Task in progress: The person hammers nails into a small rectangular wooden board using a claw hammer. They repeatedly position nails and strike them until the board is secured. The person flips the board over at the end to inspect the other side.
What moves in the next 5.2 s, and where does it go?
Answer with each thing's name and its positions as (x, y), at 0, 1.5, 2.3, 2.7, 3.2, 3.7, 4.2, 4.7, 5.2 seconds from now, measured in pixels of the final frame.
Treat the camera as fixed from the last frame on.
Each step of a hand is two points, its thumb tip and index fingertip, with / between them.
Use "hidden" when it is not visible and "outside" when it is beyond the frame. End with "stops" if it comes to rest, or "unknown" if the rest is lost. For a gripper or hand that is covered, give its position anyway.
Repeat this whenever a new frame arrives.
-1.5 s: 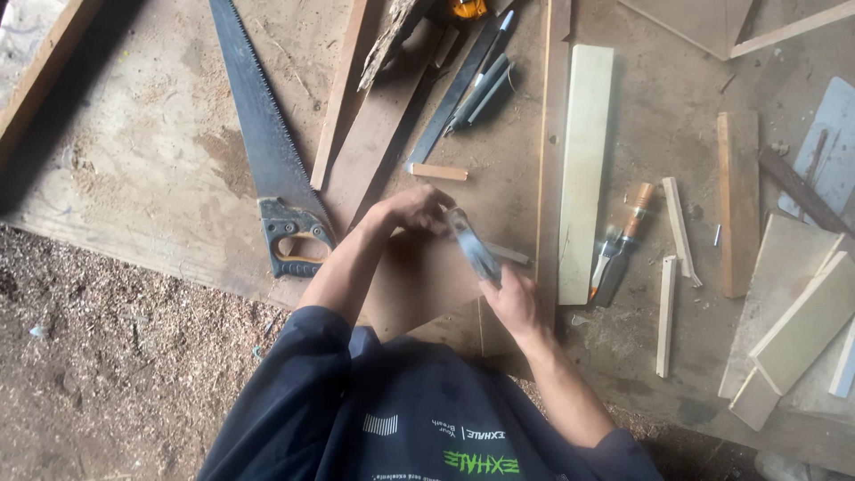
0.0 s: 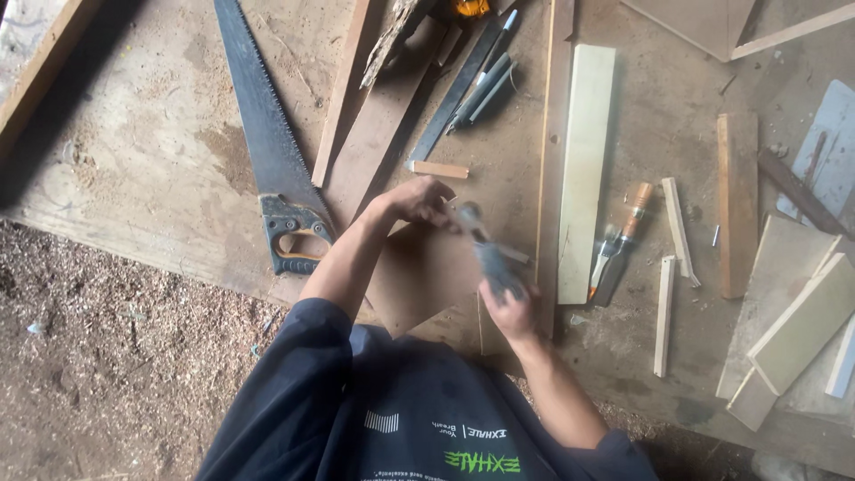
claw hammer: (497, 270) (497, 263) (484, 260) (483, 261) (559, 263) (562, 299) (566, 308) (525, 289) (501, 267)
small rectangular wooden board with a leg: (422, 275) (422, 274) (422, 274) (422, 274) (446, 257) (468, 254) (483, 248) (469, 260) (450, 247)
left hand: (447, 226)/(454, 203) (452, 230)/(455, 205) (458, 222)/(455, 207) (447, 222)/(459, 205) (454, 226)/(473, 192) (464, 269)/(474, 260) (454, 265)/(443, 253) (437, 214)/(419, 208) (414, 213)/(409, 208)
right hand: (483, 276)/(491, 267) (489, 276)/(493, 269) (483, 277)/(492, 269) (483, 273)/(498, 270) (539, 274)/(549, 287) (541, 309)/(554, 303) (541, 316)/(542, 321) (508, 304)/(511, 308) (489, 287)/(499, 291)

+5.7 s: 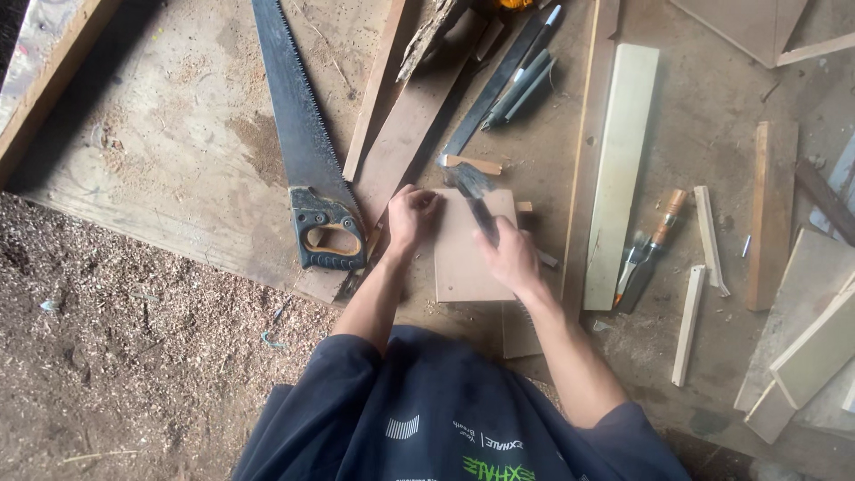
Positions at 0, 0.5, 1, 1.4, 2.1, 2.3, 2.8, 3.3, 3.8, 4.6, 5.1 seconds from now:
claw hammer: (481, 214) (475, 221) (479, 219) (486, 205) (484, 210) (486, 220) (480, 214) (475, 205) (486, 189) (480, 185) (461, 204)
left hand: (439, 199)/(434, 194) (439, 195)/(428, 197) (445, 224)/(435, 224) (447, 223)/(441, 224) (440, 222)/(441, 223) (442, 225)/(443, 226) (446, 230)/(441, 227) (446, 223)/(440, 222) stops
right hand: (478, 232)/(488, 230) (472, 235)/(481, 237) (479, 233)/(486, 226) (483, 222)/(492, 218) (499, 223)/(504, 206) (496, 221)/(506, 210) (488, 217)/(500, 209) (479, 219)/(476, 193) (478, 212)/(489, 218) (479, 209)/(486, 213) (458, 222)/(470, 218)

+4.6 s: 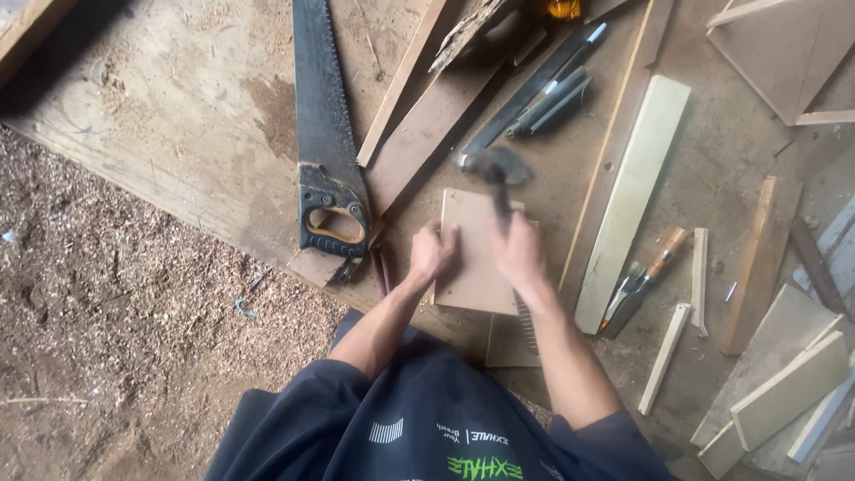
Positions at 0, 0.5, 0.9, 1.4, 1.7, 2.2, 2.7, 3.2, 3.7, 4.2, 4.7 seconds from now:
claw hammer: (500, 199) (477, 214) (615, 242) (615, 315) (557, 306) (587, 285) (545, 259) (572, 287) (504, 282) (503, 290) (495, 319)
small rectangular wooden board with a leg: (480, 253) (477, 249) (507, 268) (511, 275) (510, 254) (523, 253) (502, 257) (460, 250) (451, 242) stops
short pale wooden stick: (542, 275) (542, 275) (542, 275) (542, 275) (542, 275) (542, 275) (528, 258) (540, 281) (472, 294) (448, 305) (453, 321)
left hand: (454, 226)/(447, 225) (453, 224)/(446, 224) (483, 234)/(471, 225) (490, 271)/(495, 274) (485, 265)/(499, 262) (482, 262)/(488, 258) (469, 276)/(480, 276) (436, 293)/(441, 288) (442, 295)/(447, 272) (443, 309)/(448, 296) (447, 326)/(461, 308)
right hand: (494, 223)/(500, 228) (471, 231)/(483, 230) (588, 264)/(592, 277) (586, 336)/(587, 342) (538, 329)/(539, 331) (555, 294)/(565, 297) (534, 280)/(548, 277) (540, 298)/(550, 299) (479, 309)/(489, 305) (486, 308)/(493, 310) (482, 335)/(492, 329)

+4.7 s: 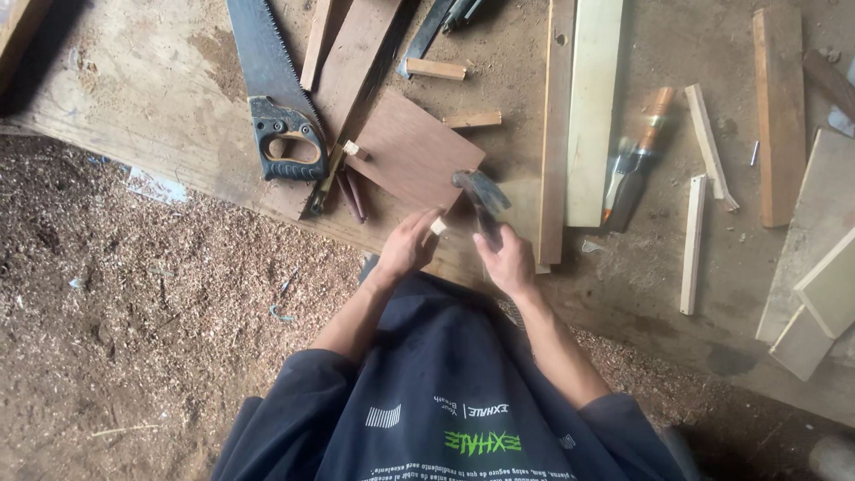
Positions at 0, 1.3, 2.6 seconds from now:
claw hammer: (486, 218) (493, 243) (480, 225)
short pale wooden stick: (437, 226) (438, 211) (437, 198)
left hand: (435, 235)/(442, 209) (430, 213)/(439, 192) (436, 202)/(432, 187)
right hand: (476, 237)/(488, 232) (482, 261)/(491, 257) (467, 243)/(478, 244)

